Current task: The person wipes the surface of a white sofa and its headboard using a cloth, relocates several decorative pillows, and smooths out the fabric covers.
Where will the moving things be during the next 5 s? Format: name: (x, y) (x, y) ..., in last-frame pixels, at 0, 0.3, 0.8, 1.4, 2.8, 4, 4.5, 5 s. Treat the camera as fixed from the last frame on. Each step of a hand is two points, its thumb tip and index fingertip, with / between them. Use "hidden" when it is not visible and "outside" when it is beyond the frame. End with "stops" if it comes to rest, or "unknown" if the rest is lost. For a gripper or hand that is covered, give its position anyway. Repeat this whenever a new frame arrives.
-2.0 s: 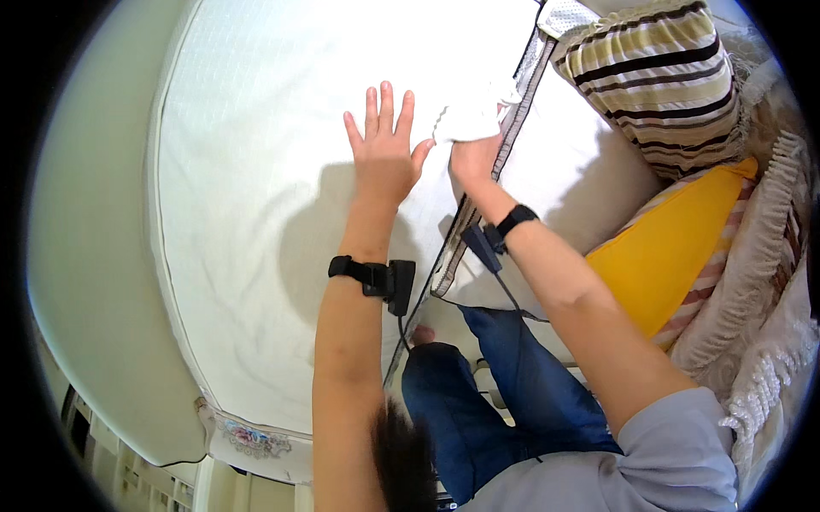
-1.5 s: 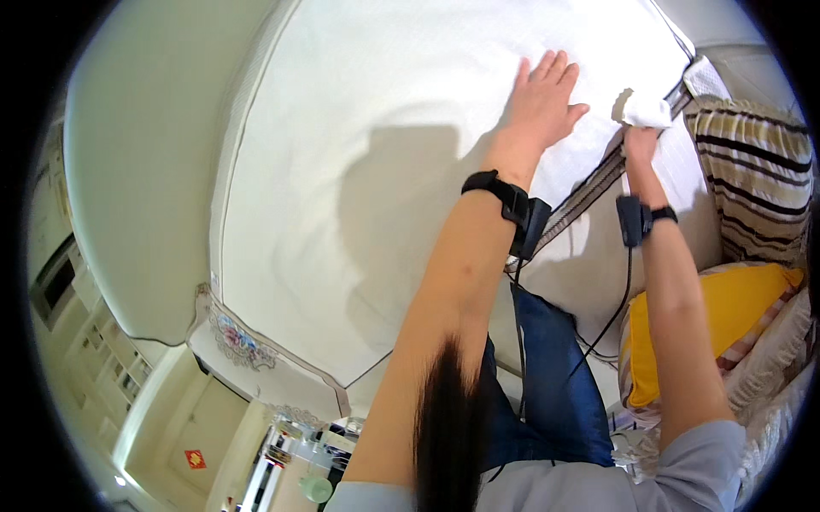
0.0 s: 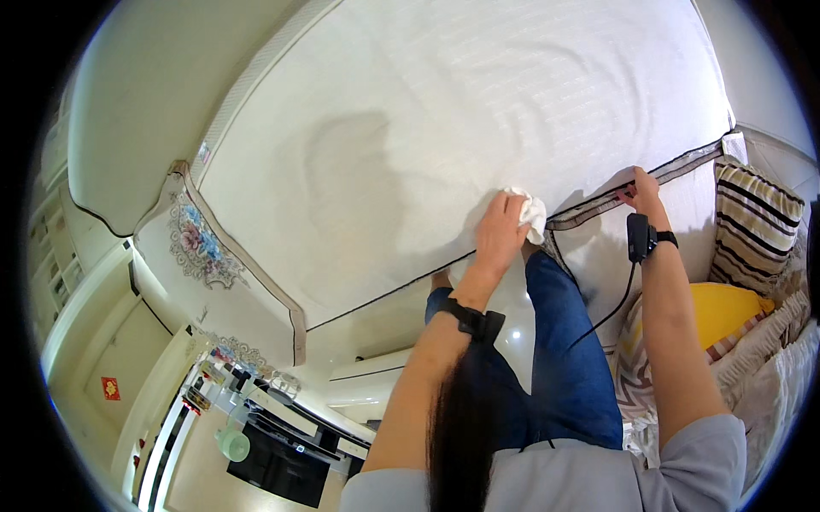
white cleaning cloth: (528, 212) (319, 172) (341, 144) (560, 215) (520, 218) (525, 23) (647, 44) (642, 42)
left hand: (526, 226)/(523, 200) (318, 169)/(297, 173) (340, 148)/(318, 140) (550, 234)/(558, 210) (512, 239)/(519, 214) (532, 25)/(512, 10) (643, 52)/(644, 33) (639, 52)/(640, 32)
right hand: (633, 168)/(632, 173) (632, 169)/(631, 174) (630, 168)/(631, 174) (634, 174)/(634, 179) (588, 191)/(589, 201) (658, 120)/(692, 108) (723, 91)/(728, 92) (698, 83)/(706, 80)

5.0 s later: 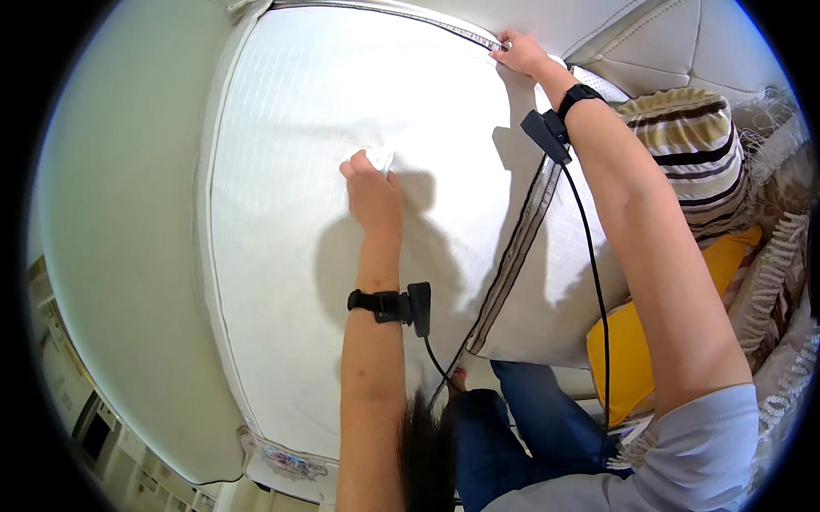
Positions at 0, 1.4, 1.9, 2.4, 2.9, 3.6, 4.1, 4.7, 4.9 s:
white cleaning cloth: (378, 160) (310, 133) (327, 27) (318, 15) (430, 70) (275, 355) (294, 413) (339, 432) (375, 454)
left hand: (386, 172)/(365, 155) (307, 140)/(289, 132) (327, 30)/(303, 15) (326, 27)/(322, 8) (426, 113)/(434, 88) (290, 362)/(267, 354) (308, 411)/(287, 410) (351, 439)/(337, 434) (382, 458)/(371, 455)
right hand: (492, 59)/(497, 41) (427, 133)/(442, 60) (428, 138)/(438, 62) (422, 141)/(426, 63) (442, 118)/(443, 55) (444, 156)/(426, 127) (368, 334)/(336, 324) (367, 326)/(337, 312) (365, 368)/(336, 360)

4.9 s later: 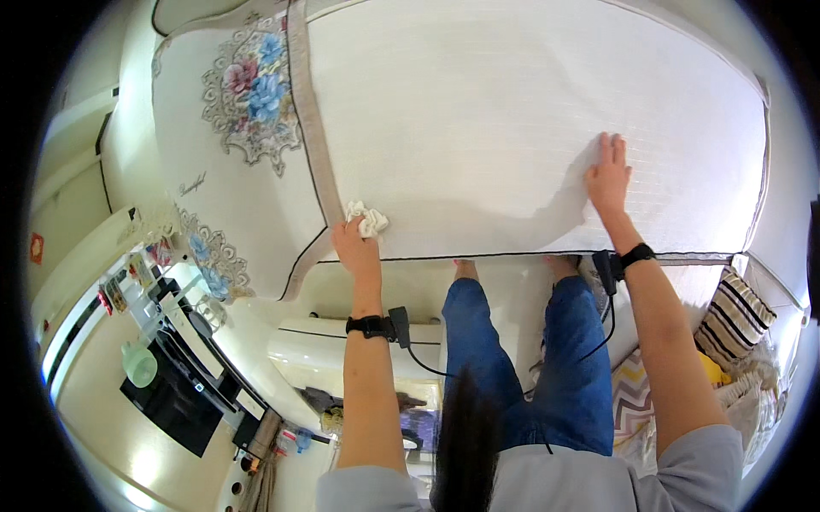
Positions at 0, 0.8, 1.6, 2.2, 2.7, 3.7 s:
white cleaning cloth: (366, 219) (439, 88) (344, 113) (479, 98) (590, 189) (678, 219)
floral embroidered sofa cover: (241, 154) (229, 179) (196, 195) (219, 172) (245, 161) (386, 133)
left hand: (365, 234)/(363, 214) (306, 194)/(294, 184) (235, 224)/(235, 215) (339, 202)/(329, 183) (356, 203)/(347, 182) (615, 227)/(620, 189)
right hand: (596, 167)/(605, 134) (441, 122)/(427, 96) (355, 145)/(337, 127) (474, 129)/(464, 99) (593, 221)/(592, 194) (670, 239)/(681, 219)

